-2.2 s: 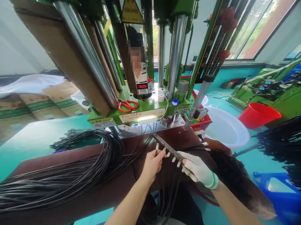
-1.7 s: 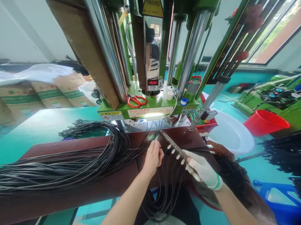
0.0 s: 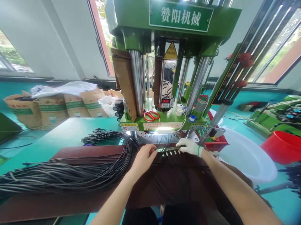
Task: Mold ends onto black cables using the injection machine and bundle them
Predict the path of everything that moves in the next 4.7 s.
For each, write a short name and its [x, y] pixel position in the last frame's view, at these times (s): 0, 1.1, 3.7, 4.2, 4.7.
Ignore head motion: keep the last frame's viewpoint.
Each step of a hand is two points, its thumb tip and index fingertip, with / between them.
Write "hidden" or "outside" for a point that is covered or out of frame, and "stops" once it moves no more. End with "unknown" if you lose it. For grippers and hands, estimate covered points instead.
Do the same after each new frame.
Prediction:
bunch of black cables with molded ends: [162, 141] [163, 142] [165, 136] [162, 131] [168, 138]
left hand: [156, 151]/[157, 150] [161, 141]/[161, 140] [166, 132]/[166, 135] [163, 128]/[165, 131] [173, 143]/[175, 146]

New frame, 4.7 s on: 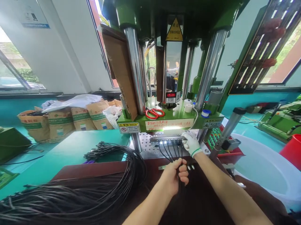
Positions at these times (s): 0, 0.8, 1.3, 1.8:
metal jig bar: [169, 139] [172, 146] [179, 152] [174, 154]
bunch of black cables with molded ends: [176, 159] [157, 200] [87, 158] [101, 155]
left hand: [181, 159]/[184, 162] [161, 197]/[162, 208] [96, 148]/[95, 152] [108, 149]/[104, 157]
right hand: [184, 133]/[182, 135] [190, 141]/[190, 142] [197, 153]/[194, 149] [197, 157]/[190, 154]

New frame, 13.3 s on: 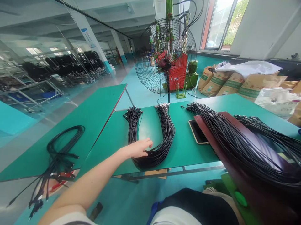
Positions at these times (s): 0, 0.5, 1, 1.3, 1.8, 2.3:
bunch of black cables with metal plugs: hidden [151, 132] [160, 127] [162, 148] [167, 123] [174, 122]
left hand: [146, 154]/[149, 151] [143, 142]/[142, 141] [155, 130]/[149, 133] [153, 157]/[148, 159] [137, 131]/[136, 120] [133, 126]/[131, 122]

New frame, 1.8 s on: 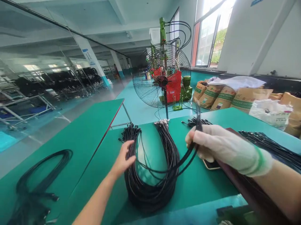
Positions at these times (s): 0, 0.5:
bunch of black cables with metal plugs: [181, 164] [181, 147]
left hand: [137, 157]/[135, 143] [132, 150]/[129, 144]
right hand: [191, 131]/[189, 142] [206, 124]/[199, 130]

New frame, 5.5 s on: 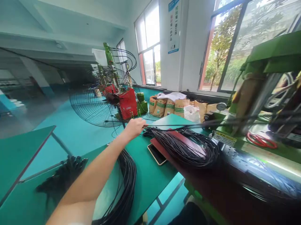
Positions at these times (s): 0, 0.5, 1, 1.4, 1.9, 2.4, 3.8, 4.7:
bunch of black cables with metal plugs: [174, 127] [210, 162] outside outside outside outside outside outside
left hand: [148, 126]/[144, 127] [166, 138]/[164, 138] [203, 168]/[206, 164] outside outside outside outside outside

